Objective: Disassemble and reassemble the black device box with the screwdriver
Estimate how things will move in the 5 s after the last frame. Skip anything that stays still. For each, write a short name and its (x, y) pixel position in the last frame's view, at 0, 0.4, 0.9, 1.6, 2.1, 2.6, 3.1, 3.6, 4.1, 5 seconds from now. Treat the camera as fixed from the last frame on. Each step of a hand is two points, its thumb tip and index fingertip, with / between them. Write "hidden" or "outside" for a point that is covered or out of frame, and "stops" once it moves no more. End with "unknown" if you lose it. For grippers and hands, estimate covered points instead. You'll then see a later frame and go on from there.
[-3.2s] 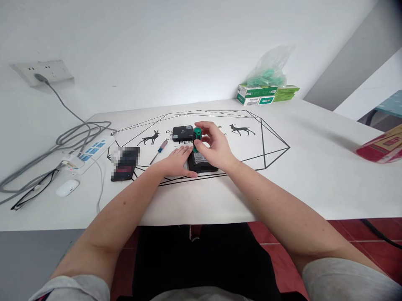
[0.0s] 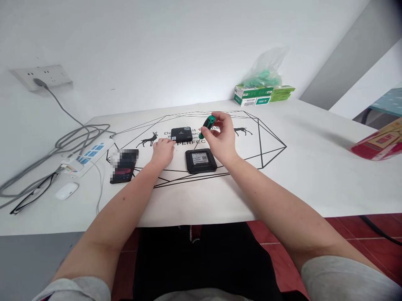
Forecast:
green and black screwdriver: (205, 128) (220, 127) (222, 133) (225, 144) stops
small red and blue screwdriver: (161, 146) (162, 144) (168, 140) (168, 138) (176, 135) (165, 142) (170, 144) (165, 159) (163, 150) (163, 150)
black box cover with label and metal plate: (201, 160) (201, 160) (201, 160) (196, 158) (195, 158) (195, 159) (195, 159) (194, 158) (196, 155) (203, 171)
black device box shell: (202, 166) (202, 166) (202, 166) (194, 164) (193, 164) (193, 165) (194, 165) (190, 165) (192, 161) (192, 153)
left hand: (172, 147)/(176, 145) (164, 146)/(163, 148) (167, 134)/(162, 134) (167, 134)/(160, 129) (179, 138)/(172, 124) (170, 140)/(157, 132) (176, 146)/(167, 134) (172, 151)/(170, 141) (193, 171)/(186, 140) (188, 162)/(184, 148)
right hand: (203, 129)/(210, 115) (218, 132)/(217, 122) (204, 156)/(200, 142) (196, 173)/(187, 149) (195, 174)/(186, 150) (197, 174)/(186, 150) (198, 176)/(186, 150) (189, 171)/(180, 150) (192, 165)/(187, 147) (218, 182)/(207, 166)

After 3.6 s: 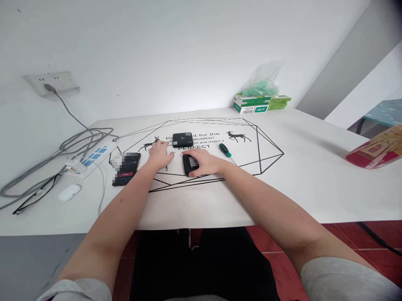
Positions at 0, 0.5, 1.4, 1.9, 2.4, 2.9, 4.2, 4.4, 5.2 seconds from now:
green and black screwdriver: (225, 150) (225, 150) (225, 150) (225, 150) (225, 150) hidden hidden hidden (192, 145)
black box cover with label and metal plate: (195, 163) (197, 160) (203, 175) (200, 179) stops
black device box shell: (190, 169) (192, 165) (193, 157) (192, 157) (193, 161) (192, 161) (190, 154) (191, 153) (183, 153)
green circuit board: hidden hidden (193, 156) (191, 156) (194, 160) (193, 156) (212, 152) (219, 154) (219, 154)
left hand: (173, 155)/(172, 146) (193, 175)/(187, 145) (188, 167)/(185, 153) (187, 165)/(185, 148) (187, 165)/(185, 149) (182, 152)/(185, 149) (185, 161)/(182, 149) (186, 157)/(184, 149) (193, 187)/(190, 175)
right hand: (189, 176)/(181, 154) (192, 169)/(188, 152) (217, 187)/(208, 170) (195, 166)/(195, 161) (188, 159)/(187, 159) (186, 151)/(186, 151) (218, 148)/(219, 146) (224, 146)/(228, 142) (183, 146)/(187, 132)

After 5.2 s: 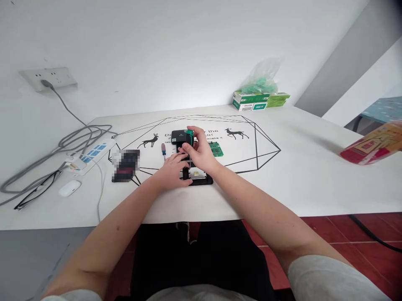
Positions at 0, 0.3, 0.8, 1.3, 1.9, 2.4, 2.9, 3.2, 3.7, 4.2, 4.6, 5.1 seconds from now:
green and black screwdriver: (190, 141) (189, 142) (189, 142) (189, 143) (187, 149) (191, 149) stops
left hand: (191, 183)/(188, 172) (193, 182)/(193, 164) (193, 182)/(191, 172) (194, 182)/(193, 171) (194, 183)/(189, 171) (194, 183)/(189, 172) (194, 183)/(188, 172) (194, 183)/(188, 171) (193, 181)/(189, 172) (194, 179)/(190, 158) (193, 180)/(191, 161) (188, 172)/(190, 164)
right hand: (182, 143)/(186, 129) (181, 144)/(186, 131) (181, 144)/(186, 130) (180, 146)/(184, 133) (190, 136)/(181, 138) (192, 135)/(191, 138) (193, 137)/(187, 132) (195, 135)/(188, 135) (192, 137)/(187, 131) (186, 142)/(193, 134) (194, 136)/(187, 133) (185, 143)/(195, 134)

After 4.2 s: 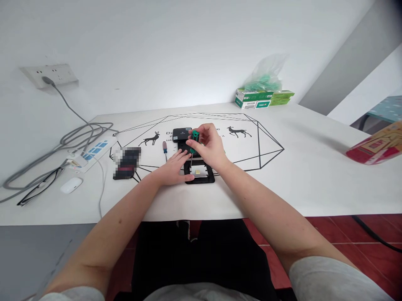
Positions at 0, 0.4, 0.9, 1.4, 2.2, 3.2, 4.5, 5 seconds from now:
green and black screwdriver: (194, 145) (193, 145) (195, 145) (194, 145) (197, 138) (190, 148) (188, 151) (192, 150)
left hand: (195, 177)/(191, 156) (194, 178)/(192, 160) (189, 170)/(191, 162) (189, 170)/(191, 164) (186, 161)/(186, 164) (192, 179)/(190, 169) (193, 184)/(193, 164) (193, 184)/(193, 165)
right hand: (187, 139)/(195, 132) (196, 134)/(189, 131) (186, 141)/(197, 132) (198, 135)/(190, 132) (194, 134)/(204, 123) (184, 147)/(188, 136) (190, 140)/(181, 138) (187, 145)/(191, 139)

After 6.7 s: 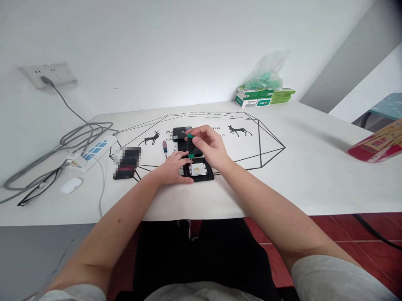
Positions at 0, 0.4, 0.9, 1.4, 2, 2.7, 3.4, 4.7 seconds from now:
green and black screwdriver: (190, 148) (190, 148) (190, 148) (196, 140) (204, 136) (200, 139) stops
left hand: (193, 183)/(193, 164) (193, 182)/(194, 164) (183, 174)/(191, 171) (186, 164)/(186, 166) (183, 160)/(184, 158) (190, 176)/(186, 167) stops
right hand: (190, 140)/(191, 136) (189, 148)/(186, 136) (184, 150)/(186, 133) (190, 138)/(197, 122) (197, 132)/(203, 121) (192, 137)/(194, 126) (194, 135)/(196, 132) (205, 132)/(197, 131)

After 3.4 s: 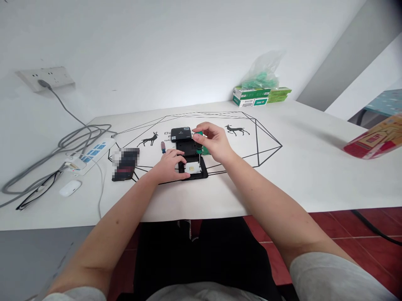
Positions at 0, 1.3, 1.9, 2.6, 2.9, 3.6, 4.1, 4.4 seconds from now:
left hand: (189, 176)/(185, 167) (189, 176)/(186, 167) (190, 174)/(189, 160) (189, 174)/(188, 160) (189, 174)/(188, 160) (189, 174)/(188, 160) stops
right hand: (192, 136)/(194, 133) (203, 132)/(194, 131) (193, 135)/(200, 130) (194, 135)/(199, 131) (193, 136)/(198, 129) (190, 137)/(199, 128) (195, 130)/(203, 123) (192, 134)/(200, 127)

